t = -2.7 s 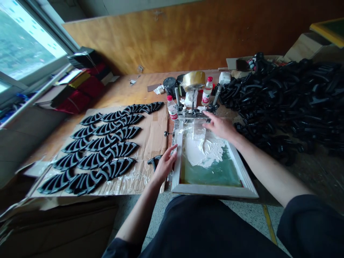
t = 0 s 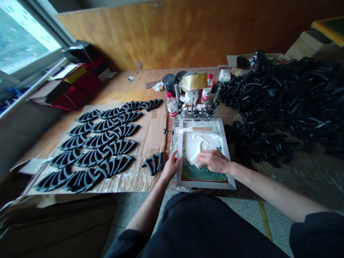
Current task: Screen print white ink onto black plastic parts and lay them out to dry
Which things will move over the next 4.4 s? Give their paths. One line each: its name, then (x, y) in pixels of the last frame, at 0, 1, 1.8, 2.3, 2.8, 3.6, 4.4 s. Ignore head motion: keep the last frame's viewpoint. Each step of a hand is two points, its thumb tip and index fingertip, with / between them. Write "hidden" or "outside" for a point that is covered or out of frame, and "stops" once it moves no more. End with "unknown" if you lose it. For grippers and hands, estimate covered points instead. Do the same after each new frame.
hinged aluminium printing screen: (203, 153) (229, 123) (235, 118) (235, 118) (207, 153) (204, 152) (235, 116)
clear block squeegee: (198, 161) (199, 106) (199, 106) (199, 106) (199, 106) (200, 154) (198, 105)
black plastic handle: hidden (200, 153) hidden hidden (143, 169) stops
black plastic handle: hidden hidden (225, 144) (195, 153) hidden hidden (199, 154)
left hand: (180, 158)/(178, 151) (162, 121)/(175, 120) unknown
right hand: (205, 159)/(199, 162) (222, 133)/(224, 134) (223, 146)/(227, 142) (196, 155)/(192, 152) unknown

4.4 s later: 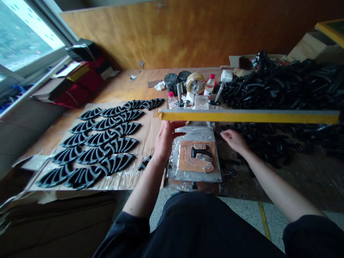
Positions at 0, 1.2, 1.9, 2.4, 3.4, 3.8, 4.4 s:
hinged aluminium printing screen: (236, 116) (227, 117) (227, 117) (227, 117) (227, 117) (227, 117) (212, 146)
black plastic handle: (200, 152) (139, 170) hidden hidden hidden hidden hidden
nested bunch of black handles: hidden hidden (150, 160) (141, 123) (150, 114) stops
left hand: (167, 117)/(177, 117) (146, 169)/(144, 174) (160, 168)/(156, 162) (149, 130)/(146, 126) (156, 128)/(153, 122) (158, 136)/(155, 133) (171, 136)/(180, 139)
right hand: (222, 134)/(223, 135) (204, 151)/(199, 150) (156, 167)/(162, 164) (147, 132)/(151, 126) (163, 135)/(160, 133) (196, 152)/(195, 144) (240, 130)/(236, 127)

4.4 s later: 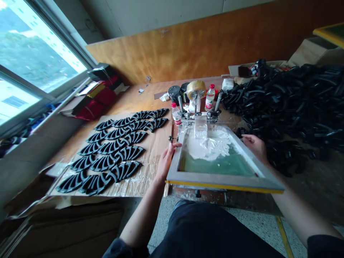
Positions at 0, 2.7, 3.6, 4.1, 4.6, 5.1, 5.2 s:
hinged aluminium printing screen: (215, 153) (219, 132) (232, 124) (232, 121) (213, 157) (207, 158) (207, 159)
clear block squeegee: (201, 127) (201, 127) (201, 127) (201, 127) (201, 127) (196, 155) (199, 165)
left hand: (172, 144)/(182, 146) (167, 157)/(164, 161) (171, 125)/(177, 134) (171, 125)/(178, 134) (178, 152)/(181, 149) (184, 161)/(182, 155) (184, 161)/(182, 155)
right hand: (241, 136)/(237, 134) (243, 151)/(239, 142) (202, 161)/(195, 161) (195, 166)/(190, 154) (232, 140)/(230, 137) (201, 156)/(200, 158) (206, 164)/(202, 167)

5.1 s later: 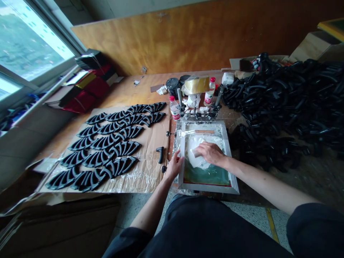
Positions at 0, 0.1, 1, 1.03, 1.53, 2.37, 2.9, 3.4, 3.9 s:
hinged aluminium printing screen: (205, 155) (205, 155) (218, 143) (223, 139) (232, 124) (232, 124) (232, 123) (221, 138) (214, 151)
clear block squeegee: (197, 152) (199, 163) (200, 110) stops
black plastic handle: hidden hidden (201, 159) (201, 159) (189, 158) (156, 155) (152, 155) stops
black plastic handle: hidden hidden hidden hidden hidden (227, 138) (196, 157) (197, 158) hidden
left hand: (183, 157)/(180, 151) (182, 157)/(180, 151) (164, 130)/(178, 132) (164, 128)/(178, 129) (188, 157)/(192, 163) (156, 151)/(156, 155) (168, 116)/(178, 120) (169, 128)/(179, 130) (173, 140)/(182, 144)
right hand: (200, 153)/(198, 155) (205, 161)/(201, 164) (238, 115)/(235, 116) (234, 120)/(232, 122) (200, 158)/(200, 161) (229, 143)/(226, 136) (194, 166)/(190, 155) (194, 163)/(191, 154) (230, 145)/(224, 151)

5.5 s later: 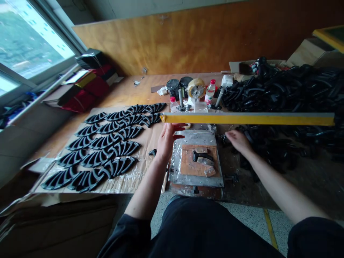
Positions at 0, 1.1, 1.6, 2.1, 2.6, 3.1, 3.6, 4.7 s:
hinged aluminium printing screen: (236, 118) (242, 127) (237, 123) (208, 158) (205, 156) (206, 156) (231, 131) (238, 126)
clear block squeegee: (200, 107) (200, 107) (200, 107) (200, 107) (198, 160) (200, 158) (201, 111) (201, 111)
black plastic handle: (202, 156) hidden (149, 156) stops
black plastic handle: hidden (226, 148) (197, 155) hidden hidden hidden (202, 154) (144, 161)
right hand: (226, 134)/(226, 136) (224, 152)/(224, 149) (197, 157)/(195, 153) (230, 140)/(228, 137) (205, 159)/(201, 161) (201, 160)/(197, 158) (231, 128)/(229, 133) (240, 146)/(238, 145)

